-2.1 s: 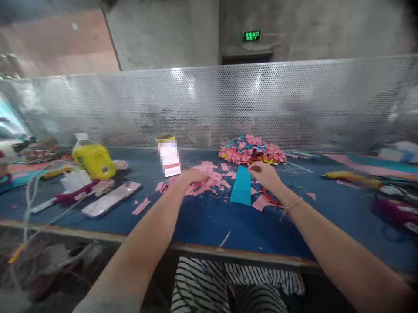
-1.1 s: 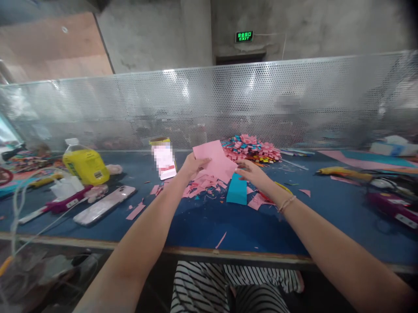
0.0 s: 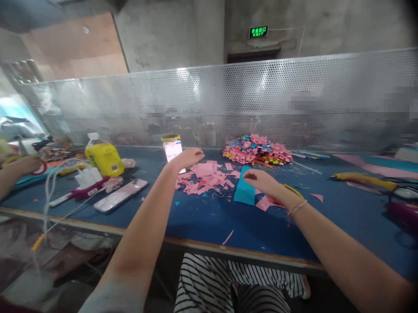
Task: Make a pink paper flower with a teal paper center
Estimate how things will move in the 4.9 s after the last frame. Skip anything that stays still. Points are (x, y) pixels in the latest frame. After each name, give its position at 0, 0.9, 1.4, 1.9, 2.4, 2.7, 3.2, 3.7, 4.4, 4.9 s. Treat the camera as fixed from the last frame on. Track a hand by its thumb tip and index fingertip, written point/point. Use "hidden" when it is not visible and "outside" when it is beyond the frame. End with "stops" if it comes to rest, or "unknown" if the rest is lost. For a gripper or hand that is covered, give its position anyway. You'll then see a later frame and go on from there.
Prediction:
teal paper strip: (245, 189) (244, 175) (251, 170) (257, 166) (257, 167) (259, 167) (245, 174) (241, 173) (239, 176) (229, 162)
small pink paper piece: hidden hidden hidden hidden (184, 176) (217, 173) (237, 174) (229, 175) (236, 173) hidden
left hand: (205, 157)/(205, 157) (182, 178)/(184, 178) (194, 189)/(199, 183) (187, 171)/(188, 173) (190, 181)/(186, 179) (218, 179)/(214, 175) (235, 180)/(233, 174) (229, 175)/(225, 173) (232, 185)/(234, 186) (218, 170)/(220, 170)
right hand: (245, 180)/(242, 179) (237, 191)/(234, 183) (246, 194)/(238, 187) (242, 186)/(237, 180) (246, 182)/(238, 180) (232, 179)/(227, 171) (243, 168)/(243, 166) (244, 170)/(245, 165) (246, 172)/(247, 166) (247, 170)/(248, 160)

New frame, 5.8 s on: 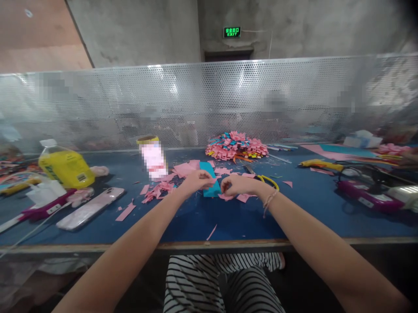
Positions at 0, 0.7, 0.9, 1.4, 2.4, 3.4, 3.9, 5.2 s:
teal paper strip: (209, 178) (211, 177) (209, 174) (197, 163) (188, 169) stops
left hand: (216, 183)/(213, 182) (213, 176)/(210, 176) (203, 166)/(202, 167) (198, 168)/(199, 171) (216, 178)/(215, 174) (216, 177)/(214, 173) (217, 178)/(214, 175) (215, 173)/(215, 172)
right hand: (228, 195)/(223, 195) (229, 197)/(216, 186) (227, 190)/(218, 181) (233, 181)/(227, 182) (220, 173)/(217, 175) stops

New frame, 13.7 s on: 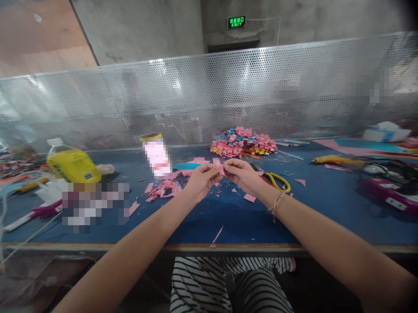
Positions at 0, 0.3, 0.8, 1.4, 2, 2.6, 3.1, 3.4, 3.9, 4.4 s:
right hand: (224, 168)/(226, 169) (223, 168)/(226, 168) (223, 167)/(225, 170) (224, 170)/(225, 171) (225, 170)/(226, 171) (227, 172)/(226, 172) (228, 171)/(225, 174) (230, 173)/(224, 174) (231, 174)/(223, 174) (232, 170)/(229, 175)

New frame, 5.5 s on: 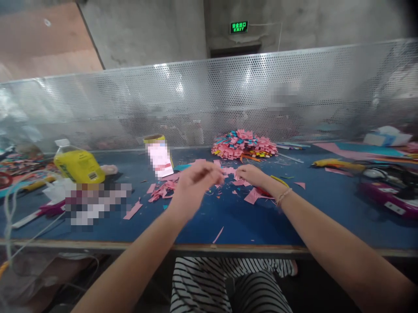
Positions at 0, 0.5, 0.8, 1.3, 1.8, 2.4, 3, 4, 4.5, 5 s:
small pink paper scrap: hidden hidden hidden hidden hidden (205, 159) (227, 167) hidden hidden hidden
right hand: (238, 172)/(239, 179) (236, 174)/(239, 183) (237, 171)/(240, 182) (236, 171)/(239, 182) (235, 172)/(239, 182) (232, 168)/(232, 170) (231, 168)/(229, 162) (233, 184)/(231, 187) stops

